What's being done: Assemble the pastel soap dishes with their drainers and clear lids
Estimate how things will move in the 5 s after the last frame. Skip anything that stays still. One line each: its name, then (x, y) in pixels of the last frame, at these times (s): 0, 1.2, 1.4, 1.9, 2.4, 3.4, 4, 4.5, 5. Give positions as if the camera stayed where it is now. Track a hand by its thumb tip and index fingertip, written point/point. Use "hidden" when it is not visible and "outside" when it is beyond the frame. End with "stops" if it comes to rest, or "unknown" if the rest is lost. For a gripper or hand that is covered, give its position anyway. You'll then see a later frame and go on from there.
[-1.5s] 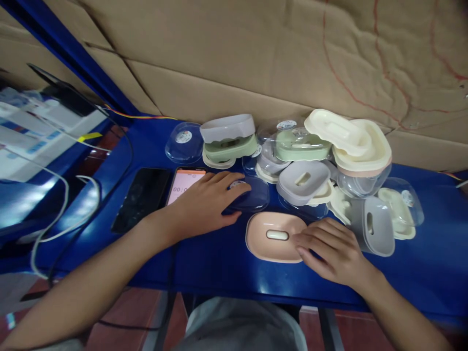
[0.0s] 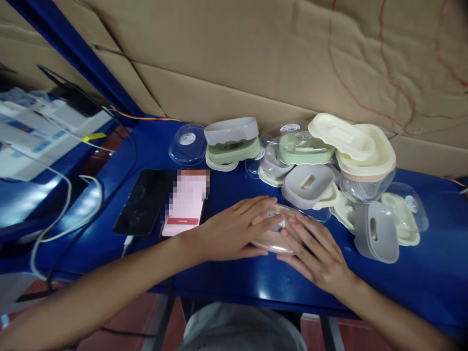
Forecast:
pink soap dish: (274, 236) (444, 216) (447, 217) (453, 219) stops
clear lid: (273, 224) (448, 211) (453, 214) (458, 215) stops
gray soap dish: (377, 231) (377, 231) (377, 231) (390, 234) (386, 221) (374, 248) (363, 258) (288, 267) (273, 272)
cream drainer tray: (344, 210) (344, 210) (344, 210) (344, 210) (352, 213) (337, 249) (345, 284) (293, 318) hidden
clear lid: (307, 213) (307, 213) (307, 213) (307, 213) (307, 213) (307, 213) (307, 213) (307, 213) (297, 220)
left hand: (266, 251)/(284, 218) (242, 180)/(246, 158) (244, 183)/(250, 165) (256, 217)/(267, 207) (256, 223)/(269, 213) (255, 231)/(265, 223) (324, 298)/(326, 285) (275, 304)/(286, 287) (258, 301)/(267, 290)
right hand: (285, 253)/(283, 231) (435, 219)/outside (450, 216)/(465, 212) (310, 220)/(311, 207) (356, 226)/(373, 229) (352, 277)/(346, 266) (367, 299)/(365, 276) (310, 310)/(289, 298) (306, 264)/(303, 235)

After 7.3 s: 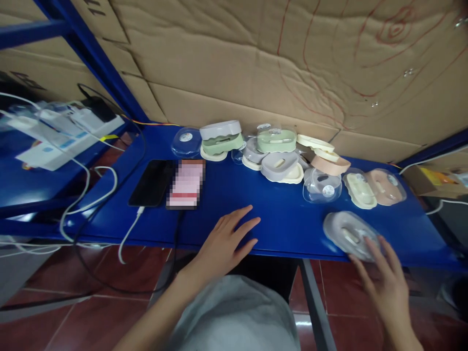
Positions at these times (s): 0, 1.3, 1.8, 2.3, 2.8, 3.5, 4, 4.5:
gray soap dish: (352, 237) (405, 219) stops
clear lid: (355, 233) (408, 215) stops
gray soap dish: (279, 165) (279, 165) (279, 165) (279, 165) (279, 165) (289, 220) (283, 227) (280, 230)
cream drainer tray: (361, 190) (361, 190) (356, 194) (345, 207) (285, 219) (285, 238) hidden hidden
clear lid: (322, 189) (322, 189) (322, 189) (322, 189) (322, 189) (322, 189) (325, 212) (319, 211)
cream drainer tray: (294, 175) (294, 175) (294, 175) (273, 209) (236, 192) stops
clear lid: (358, 179) (371, 187) (355, 178) stops
left hand: (253, 238)/(260, 220) (265, 231)/(270, 222) (280, 196)/(293, 182) (274, 225)/(274, 225) (258, 200)/(266, 190) (276, 238)/(280, 229) (269, 243)/(271, 240) (266, 245)/(270, 222)
right hand: (354, 257)/(367, 238) (367, 201)/(377, 195) (349, 205)/(353, 202) (348, 232)/(349, 227) (304, 244)/(297, 233) (296, 246)/(294, 229) (312, 240)/(308, 220) (328, 233)/(330, 215)

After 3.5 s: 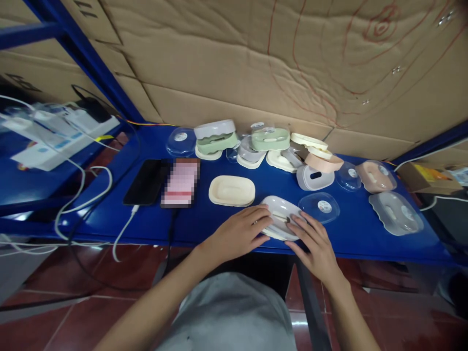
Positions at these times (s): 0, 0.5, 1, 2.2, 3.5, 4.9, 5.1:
gray soap dish: (282, 216) (275, 223) (271, 226) (296, 223) (343, 204) stops
clear lid: (320, 208) (317, 209) (310, 209) (298, 219) (346, 199) stops
gray soap dish: (315, 176) (315, 176) (315, 176) (315, 176) (254, 199) (240, 208) (239, 208)
cream drainer tray: (232, 191) (232, 191) (232, 191) (232, 191) (247, 216) hidden hidden
clear lid: (233, 154) (233, 154) (233, 154) (233, 154) (233, 154) (235, 151) (247, 153)
left hand: (269, 234)/(273, 226) (262, 239)/(264, 236) (259, 242)/(263, 219) (250, 234)/(255, 213) (233, 226)/(236, 199) (231, 226)/(235, 219) (231, 226)/(235, 219)
right hand: (289, 242)/(287, 226) (305, 237)/(301, 217) (321, 229)/(324, 212) (311, 242)/(313, 224) (276, 216)/(266, 207) (239, 142)/(246, 158) (260, 142)/(263, 160)

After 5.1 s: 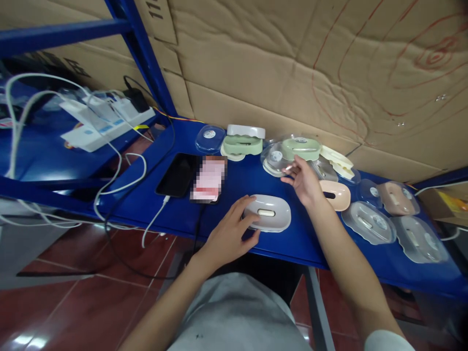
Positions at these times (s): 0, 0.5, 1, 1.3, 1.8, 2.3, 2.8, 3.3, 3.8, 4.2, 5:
gray soap dish: (268, 213) (269, 221) (269, 226) (269, 226) (297, 235) (364, 247) (361, 229) (364, 233) stops
clear lid: (278, 160) (295, 196) (272, 220) (271, 220) (300, 231) (368, 243) (365, 226) (368, 229) stops
pink soap dish: (334, 196) (334, 196) (334, 196) (334, 196) (334, 196) (352, 200) (295, 213) (292, 210) (318, 206) stops
cream drainer tray: (233, 156) (233, 156) (233, 156) (233, 156) (233, 156) (233, 156) (233, 156) (233, 156) (244, 155) (250, 155) (264, 147)
green soap dish: (242, 145) (242, 145) (242, 145) (242, 145) (242, 145) (242, 145) (242, 145) (251, 163) (272, 193) stops
gray soap dish: (246, 131) (246, 131) (246, 131) (246, 131) (246, 131) (246, 131) (246, 131) (246, 131) (246, 131) (253, 142) (251, 127)
left hand: (255, 229)/(260, 223) (260, 237)/(260, 228) (261, 239)/(261, 201) (261, 240)/(264, 206) (262, 240)/(266, 211) (322, 216)/(341, 206) (282, 229)/(282, 217) (247, 175)/(254, 174) (242, 158)/(243, 138) (239, 153)/(248, 133) (249, 138)/(254, 134)
right hand: (294, 152)/(291, 168) (295, 212)/(306, 192) (289, 242)/(284, 220) (281, 246)/(277, 228) (309, 260)/(307, 240) (367, 267)/(378, 250) (352, 243)/(366, 226) (291, 224)/(290, 211) (309, 221)/(306, 207) stops

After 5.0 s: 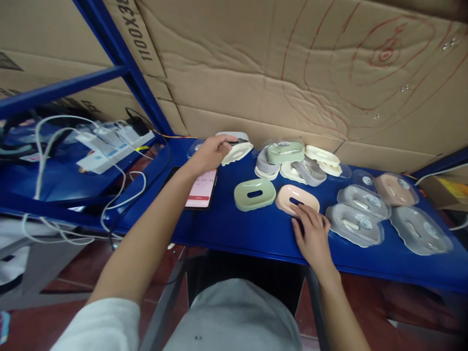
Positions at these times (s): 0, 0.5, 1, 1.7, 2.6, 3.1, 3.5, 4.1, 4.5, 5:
pink soap dish: (297, 202) (295, 210) (258, 226) (257, 227) (262, 226) (262, 229) (263, 228) (262, 224) (299, 206) (306, 204)
cream drainer tray: (238, 152) (264, 231) (253, 245) hidden hidden hidden hidden hidden hidden hidden
clear lid: (266, 146) (266, 146) (266, 146) (264, 148) (273, 183) (264, 219) (265, 220) (265, 218) (303, 201) (309, 200)
left hand: (231, 146)/(237, 142) (238, 251)/(261, 249) (242, 246)/(250, 231) (259, 157)/(265, 143) (267, 196)/(271, 176) (262, 244)/(271, 217) (262, 245)/(272, 216) (250, 239)/(261, 221) (245, 208)/(252, 202) (222, 148)/(226, 127)
right hand: (296, 220)/(292, 207) (306, 229)/(302, 219) (266, 248)/(258, 238) (265, 247)/(257, 236) (274, 244)/(279, 223) (273, 240)/(275, 218) (272, 242)/(279, 219) (274, 241)/(279, 220) (304, 223)/(314, 204) (263, 221)/(252, 208)

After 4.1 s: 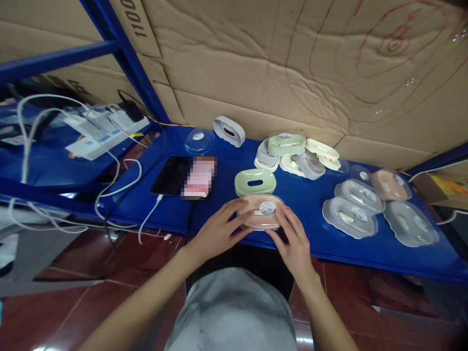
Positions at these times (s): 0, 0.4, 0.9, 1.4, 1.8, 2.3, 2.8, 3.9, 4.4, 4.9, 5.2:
pink soap dish: (261, 214) (298, 198) (305, 196) stops
clear lid: (264, 209) (302, 194) (309, 192) stops
green soap dish: (255, 182) (255, 182) (258, 189) (259, 196) (260, 197) (261, 196) (267, 202) (258, 202) (253, 204) (253, 200) (254, 199)
cream drainer tray: (265, 167) (265, 167) (265, 167) (265, 167) (271, 167) (270, 165) (264, 168) (246, 219) hidden hidden hidden
gray soap dish: (229, 131) (229, 131) (231, 131) (240, 153) (234, 152) stops
left hand: (249, 229)/(260, 211) (245, 199)/(252, 193) (221, 138)/(225, 115) (239, 165)/(244, 152) (271, 164)/(269, 155) (265, 173)/(263, 170) (253, 173)/(255, 170) (245, 224)/(242, 188) (245, 225)/(249, 204) (222, 148)/(221, 136) (211, 148)/(197, 135)
right hand: (272, 231)/(278, 211) (302, 215)/(313, 196) (262, 212)/(252, 199) (267, 216)/(252, 207) (267, 214)/(255, 205) (266, 213)/(255, 205) (278, 211)/(269, 203) (268, 213)/(261, 210) (257, 222)/(250, 216) (261, 217)/(254, 201) (260, 217)/(255, 200)

